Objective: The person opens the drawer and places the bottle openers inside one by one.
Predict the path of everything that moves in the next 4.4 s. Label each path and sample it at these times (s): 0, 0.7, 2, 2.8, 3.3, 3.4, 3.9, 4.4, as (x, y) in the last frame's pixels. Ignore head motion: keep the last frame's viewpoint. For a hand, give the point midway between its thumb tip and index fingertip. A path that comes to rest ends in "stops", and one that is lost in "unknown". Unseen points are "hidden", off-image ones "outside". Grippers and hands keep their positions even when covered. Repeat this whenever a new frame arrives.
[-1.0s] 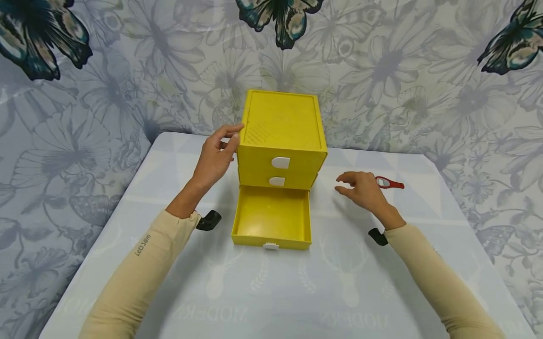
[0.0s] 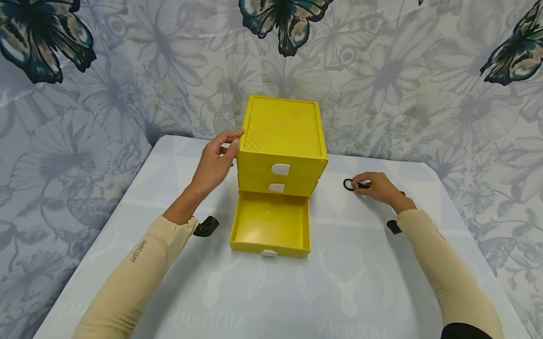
black bottle opener: (356, 185) (355, 186) (351, 191) (333, 202) (317, 208) (313, 209) (291, 216) (277, 219)
right hand: (355, 189) (353, 192) (351, 199) (332, 210) (315, 216) (311, 218) (289, 225) (275, 228)

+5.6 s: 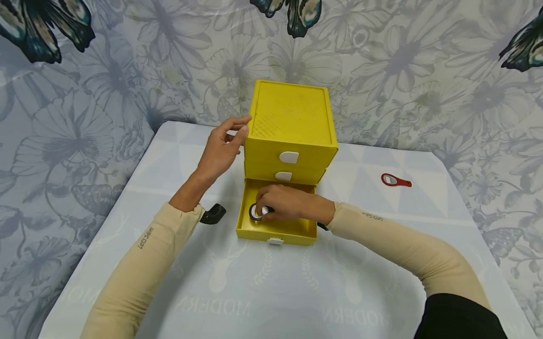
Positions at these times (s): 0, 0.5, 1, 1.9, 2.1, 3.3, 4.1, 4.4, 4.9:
right hand: (260, 220) (262, 217) (274, 212) (303, 202) (310, 201) (352, 183) (382, 178) (390, 181) (387, 182)

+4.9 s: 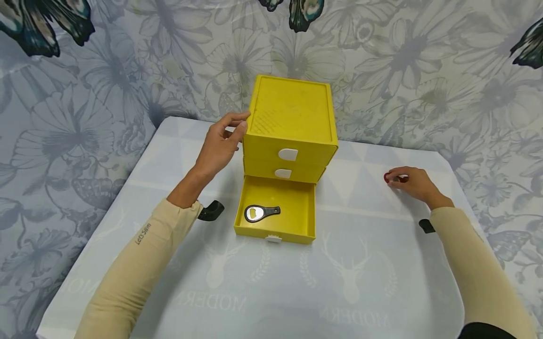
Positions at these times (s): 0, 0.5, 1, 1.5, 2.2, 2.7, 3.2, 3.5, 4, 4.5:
red bottle opener: (397, 179) (396, 178) (395, 178) (387, 175) (372, 175) (361, 179) (354, 185) (348, 187) (337, 190) (319, 196)
right hand: (390, 182) (389, 181) (388, 180) (380, 177) (366, 178) (355, 183) (347, 189) (342, 192) (329, 196) (311, 202)

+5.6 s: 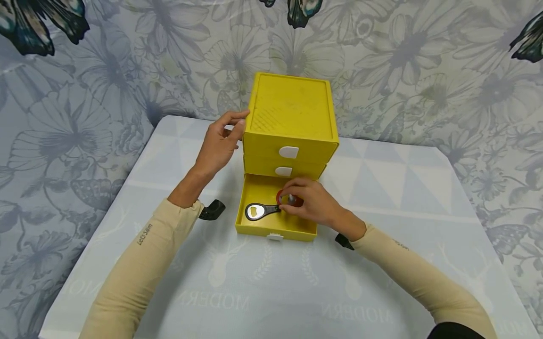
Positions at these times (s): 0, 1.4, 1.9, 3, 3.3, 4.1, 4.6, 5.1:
black bottle opener: (261, 211) (261, 211) (261, 211) (261, 211) (261, 211) (261, 209) (263, 196) (266, 180)
red bottle opener: (292, 199) (291, 198) (291, 199) (291, 199) (291, 199) (291, 197) (292, 186) hidden
yellow drawer with white handle: (277, 209) (277, 209) (277, 209) (277, 209) (277, 209) (277, 207) (279, 196) (280, 187)
right hand: (280, 206) (286, 201) (288, 215) (280, 254) (285, 248) (282, 241) (283, 222) (285, 200)

